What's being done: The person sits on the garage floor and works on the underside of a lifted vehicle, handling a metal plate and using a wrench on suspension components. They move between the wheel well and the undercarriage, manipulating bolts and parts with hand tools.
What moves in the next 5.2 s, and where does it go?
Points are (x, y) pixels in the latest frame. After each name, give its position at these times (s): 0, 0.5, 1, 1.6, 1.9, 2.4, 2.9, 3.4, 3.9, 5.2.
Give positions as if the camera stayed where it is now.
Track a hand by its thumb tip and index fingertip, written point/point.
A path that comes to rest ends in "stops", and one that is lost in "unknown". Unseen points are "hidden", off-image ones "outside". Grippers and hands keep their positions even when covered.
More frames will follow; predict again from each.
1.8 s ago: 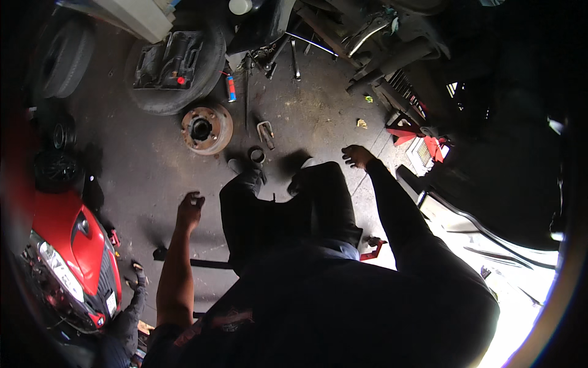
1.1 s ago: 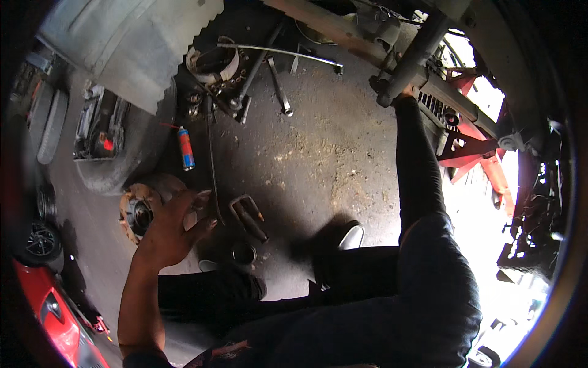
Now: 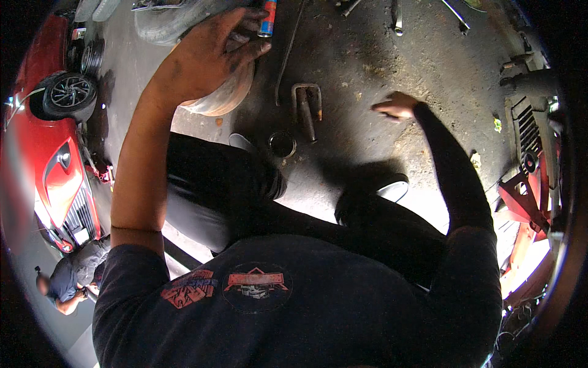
steel U-bolt: (307, 98) (304, 95) (302, 93) (347, 97) (334, 106) (465, 208) stops
thick metal pin: (307, 118) (307, 118) (307, 118) (307, 115) (307, 115) (303, 115) (292, 128) (458, 162) (458, 223) (463, 223)
metal bearing ring: (282, 144) (282, 144) (282, 144) (282, 144) (282, 144) (282, 144) (281, 146) (281, 147) (278, 151) (319, 106)
left hand: (258, 49)/(258, 23) (243, 62)/(238, 39) (222, 64)/(224, 25) (300, 95)/(289, 77) (305, 94)/(298, 80) (294, 98)/(291, 85) (287, 135)/(276, 112) (278, 162)/(281, 129) (276, 163)/(274, 131) (318, 122)/(308, 91)
right hand: (375, 117)/(374, 114) (309, 110)/(322, 99) (313, 84)/(312, 76) (352, 82)/(351, 82) (322, 97)/(319, 78) (303, 104)/(309, 86) (292, 108)/(300, 108) (455, 158)/(463, 156) (460, 221)/(457, 226) (408, 155)/(428, 146)

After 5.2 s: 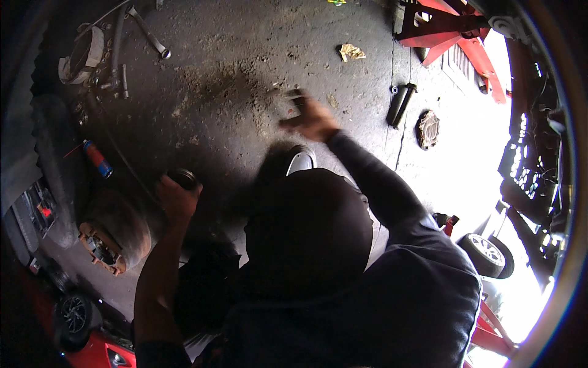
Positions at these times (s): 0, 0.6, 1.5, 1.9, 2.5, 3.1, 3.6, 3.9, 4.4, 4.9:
metal bearing ring: (183, 179) (287, 134) (412, 101) hidden hidden (417, 114) stops
left hand: (198, 186)/(168, 176) (306, 157)/(278, 110) (133, 179)/(108, 166) (98, 208)/(88, 199) (83, 244)/(79, 246) (104, 215)/(86, 209) (105, 212)/(88, 205) (101, 215)/(91, 208) (99, 208)/(92, 200) (105, 216)/(92, 208)
right hand: (283, 127)/(295, 95) (300, 119)/(287, 111) (417, 98)/(421, 98) (397, 85)/(413, 76) (349, 50)/(363, 33) (328, 79)/(343, 48) outside (508, 31)/(494, 24) (505, 38)/(499, 30) (510, 36)/(501, 28)

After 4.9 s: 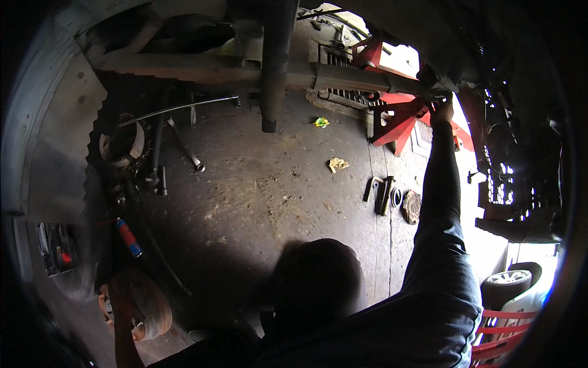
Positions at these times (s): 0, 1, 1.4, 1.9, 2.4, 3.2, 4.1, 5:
gray sheet metal plate with jagged edge: (62, 138) (62, 138) (62, 138) (62, 138) (62, 138) (62, 138) (63, 161) (72, 132)
left hand: (128, 288)/(115, 277) (134, 286)/(118, 271) (133, 284)/(119, 272) (134, 284)/(120, 271) (134, 285)/(120, 272) (141, 283)/(126, 272) (67, 208)/(63, 204) (51, 198)/(51, 216)

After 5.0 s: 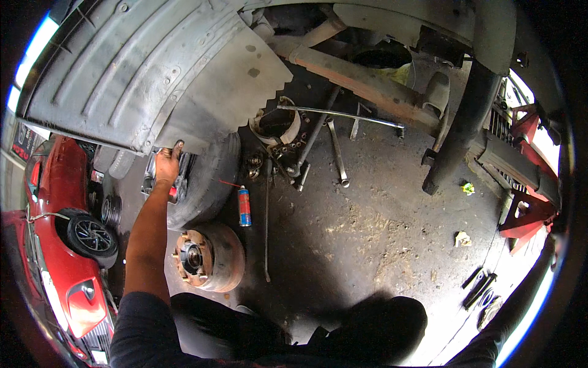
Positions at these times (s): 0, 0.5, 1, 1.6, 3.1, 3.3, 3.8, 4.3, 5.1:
gray sheet metal plate with jagged edge: (225, 97) (223, 101) (213, 116) (211, 116) hidden hidden hidden hidden hidden
left hand: (181, 143)/(173, 156) (190, 152)/(183, 154) (188, 167)/(183, 172) (193, 189)/(189, 177) (247, 52)/(240, 48) (242, 55)/(237, 49) (245, 59)/(236, 52) (243, 59)/(236, 47) (240, 63)/(234, 50)

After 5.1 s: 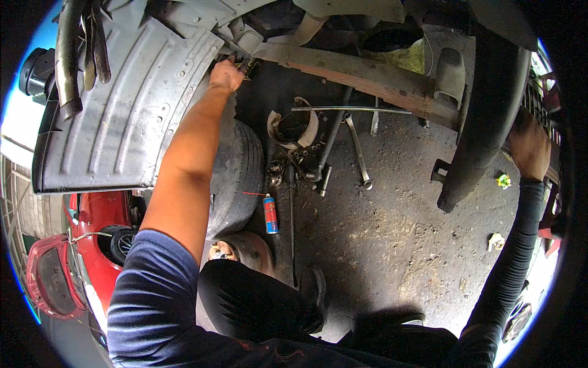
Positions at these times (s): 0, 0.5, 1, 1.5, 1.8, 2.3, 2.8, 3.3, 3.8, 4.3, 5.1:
right hand: (513, 120)/(521, 114) (513, 113)/(520, 115) stops

